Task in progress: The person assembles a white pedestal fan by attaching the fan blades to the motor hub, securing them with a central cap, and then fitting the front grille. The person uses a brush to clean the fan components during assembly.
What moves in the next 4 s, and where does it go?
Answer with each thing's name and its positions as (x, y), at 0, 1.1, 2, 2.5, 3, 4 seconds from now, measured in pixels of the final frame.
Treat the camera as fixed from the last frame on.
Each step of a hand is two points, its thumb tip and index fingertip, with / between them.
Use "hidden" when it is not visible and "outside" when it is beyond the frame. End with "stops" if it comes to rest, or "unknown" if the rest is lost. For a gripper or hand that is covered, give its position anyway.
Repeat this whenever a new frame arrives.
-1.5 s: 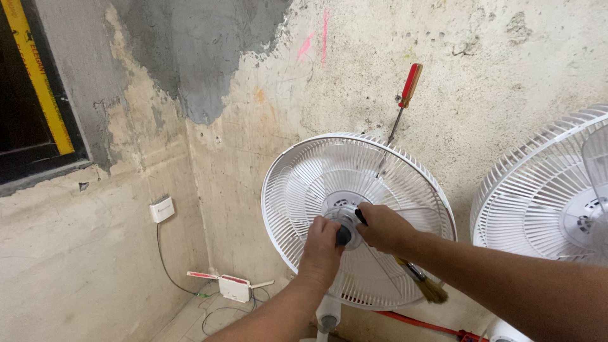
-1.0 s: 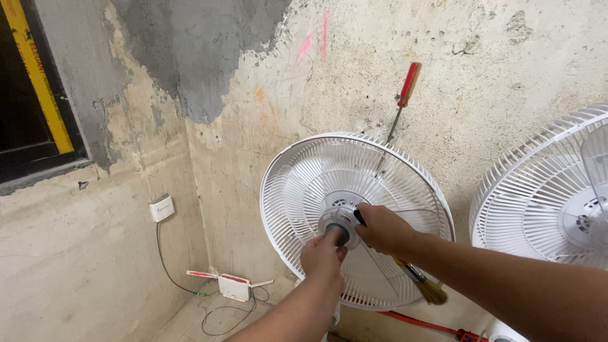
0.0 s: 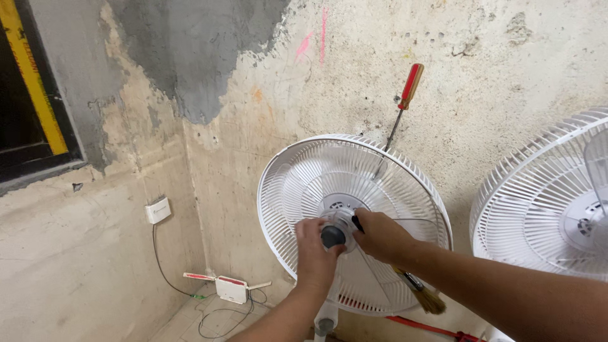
dark blue-grey blade cap: (333, 237) (335, 238) (339, 241) (332, 246) (322, 246) (313, 243)
paintbrush with yellow and black handle: (403, 275) (404, 277) (407, 280) (405, 289) (403, 293) (405, 301)
left hand: (343, 249)/(327, 225) (338, 248)/(330, 235) (338, 252)/(332, 235) (340, 259)/(328, 238) (324, 251)/(325, 242) (324, 223)/(314, 221)
right hand: (354, 233)/(360, 228) (355, 234)/(362, 228) (358, 236)/(364, 231) (358, 242)/(362, 229) (358, 232)/(359, 215) (364, 260)/(369, 250)

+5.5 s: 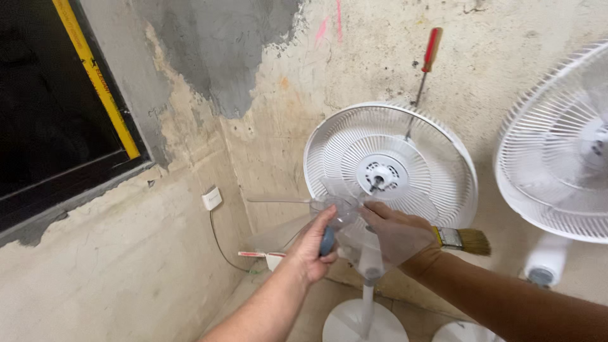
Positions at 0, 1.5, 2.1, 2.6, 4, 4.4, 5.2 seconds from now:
dark blue-grey blade cap: (327, 240) (317, 245) (326, 267) (347, 219) stops
clear plastic fan blades: (338, 209) (367, 194) (373, 200) (381, 191) stops
paintbrush with yellow and black handle: (437, 237) (403, 195) (463, 235) (462, 225) (455, 209) stops
left hand: (333, 206)/(340, 213) (334, 220)/(332, 232) (338, 248)/(343, 258) (355, 200)/(340, 189) (365, 201)/(361, 202) stops
right hand: (371, 242)/(359, 210) (381, 208)/(398, 209) (389, 211)/(400, 206) (397, 202)/(409, 197) (391, 190)/(397, 183) stops

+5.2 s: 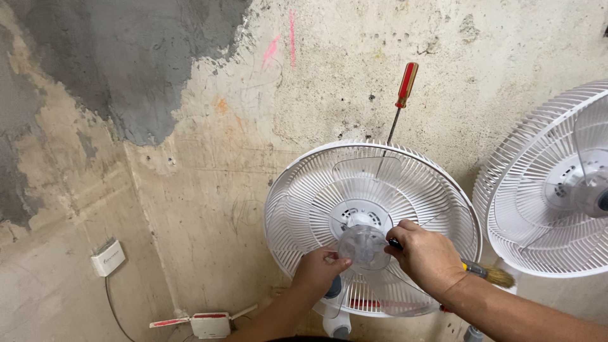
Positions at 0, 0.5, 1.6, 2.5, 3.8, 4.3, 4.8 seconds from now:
dark blue-grey blade cap: (333, 286) (327, 288) (328, 279) (345, 268) (341, 241) stops
clear plastic fan blades: (364, 248) (361, 250) (362, 246) (364, 238) (350, 231) (344, 233) (345, 231)
paintbrush with yellow and black handle: (464, 266) (459, 266) (456, 257) (453, 254) (437, 182) (418, 155) (417, 156)
left hand: (350, 261)/(340, 258) (345, 264)/(335, 265) (348, 259)/(341, 260) (356, 244)/(349, 258) (342, 250)/(335, 242) (340, 250)/(332, 241) (341, 250)/(337, 248)
right hand: (387, 250)/(390, 240) (383, 252)/(387, 242) (381, 246)/(384, 239) (383, 242)/(390, 236) (416, 192)/(419, 178) (412, 187)/(405, 159) (416, 186)/(404, 155)

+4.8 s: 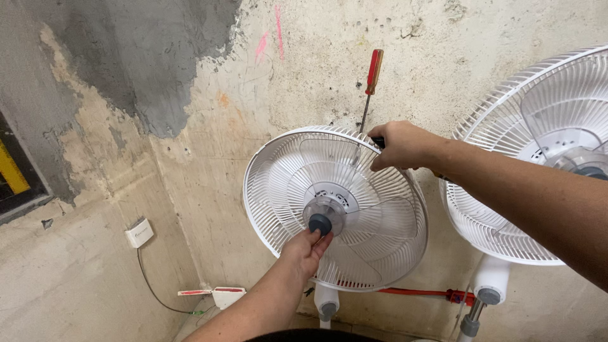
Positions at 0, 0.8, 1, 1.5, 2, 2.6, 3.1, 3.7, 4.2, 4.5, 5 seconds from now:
paintbrush with yellow and black handle: (380, 143) (380, 145) (381, 145) (384, 146) (385, 146) (383, 149) (382, 150) (419, 200) (409, 205) (410, 210) (409, 212)
left hand: (316, 232)/(318, 231) (333, 233)/(311, 219) (334, 238)/(313, 215) (333, 228)/(301, 217) (331, 236)/(311, 220) (321, 225)/(325, 226) (309, 223)/(317, 241) (317, 214)/(321, 223) (329, 233)/(325, 216) (330, 221)/(324, 212) (330, 223)/(313, 230)
right hand: (375, 171)/(371, 143) (381, 169)/(374, 145) (383, 170)/(374, 144) (385, 169)/(377, 142) (389, 168)/(378, 142) (388, 169)/(376, 143) (387, 172)/(375, 146) (356, 211)/(358, 210) (359, 216)/(358, 217) stops

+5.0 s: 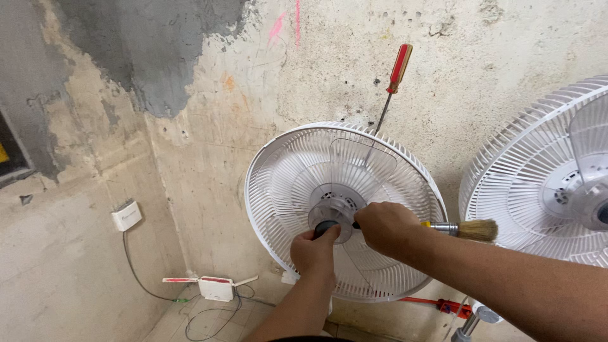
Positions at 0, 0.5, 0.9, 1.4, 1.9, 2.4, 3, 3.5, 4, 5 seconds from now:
left hand: (339, 229)/(318, 234) (330, 235)/(320, 219) (330, 231)/(318, 224) (340, 233)/(326, 218) (333, 226)/(304, 220) (334, 244)/(318, 227) (340, 231)/(326, 231) (334, 246)/(326, 220) (335, 234)/(313, 221) (335, 248)/(326, 220)

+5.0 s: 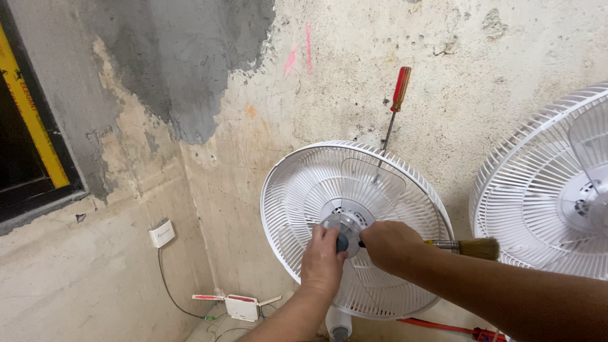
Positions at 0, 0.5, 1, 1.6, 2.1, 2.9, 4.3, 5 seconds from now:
dark blue-grey blade cap: (340, 242) (341, 242) (336, 242) (339, 241) (334, 245) (335, 251) (389, 289) (376, 273)
paintbrush with yellow and black handle: (430, 243) (431, 247) (429, 246) (429, 247) (430, 249) (367, 247) (293, 213) (326, 140)
left hand: (345, 257)/(336, 230) (342, 254)/(340, 227) (341, 257)/(334, 234) (342, 254)/(335, 224) (341, 253)/(325, 234) (328, 261)/(341, 243) (309, 212)/(290, 175) (331, 155)/(330, 148)
right hand: (374, 248)/(375, 248) (375, 248)/(375, 250) (374, 251)/(374, 250) (374, 251)/(372, 250) (376, 253)/(374, 253) (342, 196)/(344, 222) (382, 261)/(386, 272) (357, 251)/(361, 251)

